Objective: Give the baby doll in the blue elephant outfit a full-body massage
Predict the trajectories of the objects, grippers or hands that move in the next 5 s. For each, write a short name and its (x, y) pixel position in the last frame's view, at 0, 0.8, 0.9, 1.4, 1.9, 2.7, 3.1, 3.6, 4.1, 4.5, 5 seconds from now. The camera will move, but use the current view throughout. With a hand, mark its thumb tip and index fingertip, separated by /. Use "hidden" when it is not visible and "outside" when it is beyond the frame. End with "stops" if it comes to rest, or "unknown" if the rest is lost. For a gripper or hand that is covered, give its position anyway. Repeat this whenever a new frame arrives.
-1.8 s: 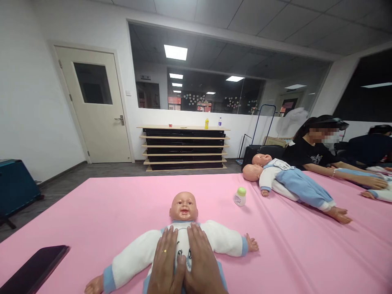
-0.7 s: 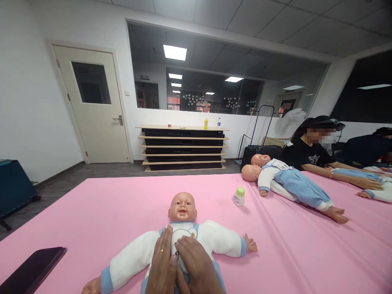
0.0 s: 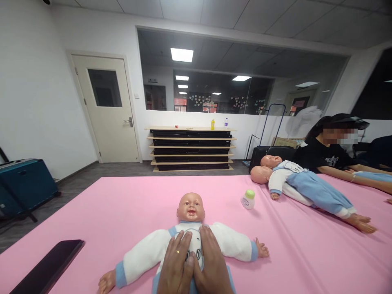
left hand: (188, 257)/(191, 233) (186, 255)/(182, 230) (187, 258)/(184, 232) (188, 254)/(190, 230) (189, 256)/(186, 231) (191, 259)/(194, 235) (191, 261)/(193, 237) (189, 260)/(189, 233) (184, 251)/(179, 228) (184, 260)/(181, 231) (185, 258)/(183, 232)
right hand: (195, 252)/(200, 227) (192, 257)/(192, 233) (193, 255)/(195, 231) (194, 257)/(196, 232) (193, 260)/(192, 239) (194, 256)/(201, 229) (195, 265)/(188, 235) (190, 266)/(189, 234) (190, 256)/(199, 226) (185, 281)/(178, 246) (193, 260)/(203, 231)

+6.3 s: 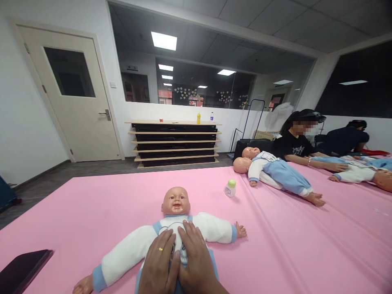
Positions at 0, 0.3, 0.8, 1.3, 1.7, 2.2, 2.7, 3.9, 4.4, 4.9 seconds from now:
left hand: (176, 254)/(177, 234) (169, 251)/(175, 230) (169, 255)/(171, 230) (171, 266)/(171, 237) (169, 257)/(169, 231) (174, 265)/(171, 234) (168, 258)/(162, 233) (171, 255)/(167, 232) stops
right hand: (179, 252)/(178, 227) (178, 255)/(179, 228) (177, 263)/(174, 228) (173, 271)/(174, 228) (176, 262)/(177, 227) (174, 268)/(168, 234) (175, 259)/(183, 225) (178, 255)/(183, 226) stops

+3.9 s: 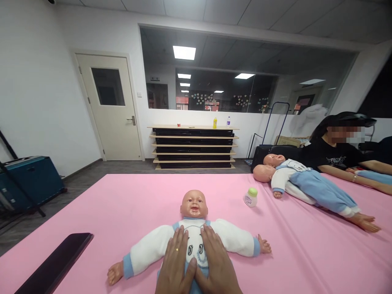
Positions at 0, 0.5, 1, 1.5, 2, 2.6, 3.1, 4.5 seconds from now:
left hand: (190, 258)/(188, 234) (190, 258)/(188, 234) (190, 258)/(188, 234) (190, 258)/(188, 234) (190, 258)/(188, 233) (182, 260)/(186, 244) (184, 264)/(187, 252) (188, 267)/(194, 244)
right hand: (197, 260)/(203, 230) (197, 260)/(203, 230) (197, 260)/(203, 229) (197, 260)/(203, 230) (197, 260)/(202, 231) (200, 262)/(202, 235) (187, 272)/(184, 247) (194, 272)/(194, 235)

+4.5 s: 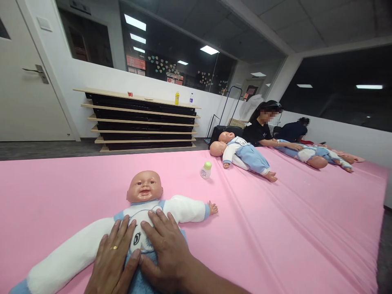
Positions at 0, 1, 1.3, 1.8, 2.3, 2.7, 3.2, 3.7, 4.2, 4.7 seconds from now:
left hand: (131, 258)/(138, 234) (130, 253)/(134, 223) (137, 267)/(146, 231) (134, 252)/(134, 223) (133, 253)/(132, 225) (132, 260)/(136, 230) (135, 254)/(142, 228) (135, 252)/(139, 225) (134, 266)/(146, 240) (130, 250)/(134, 226)
right hand: (137, 264)/(140, 223) (145, 249)/(138, 225) (146, 247)/(151, 214) (145, 250)/(150, 216) (138, 266)/(132, 236) (145, 249)/(145, 219) (147, 252)/(147, 218) (145, 256)/(135, 233) (148, 247)/(149, 218) (149, 253)/(135, 238)

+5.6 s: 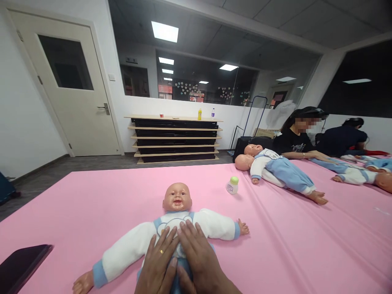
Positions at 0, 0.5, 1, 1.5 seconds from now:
left hand: (172, 259)/(180, 236) (157, 247)/(156, 225) (154, 242)/(152, 224) (154, 240)/(150, 225)
right hand: (178, 268)/(178, 231) (196, 235)/(194, 216) (204, 227)/(202, 213) (222, 228)/(228, 210)

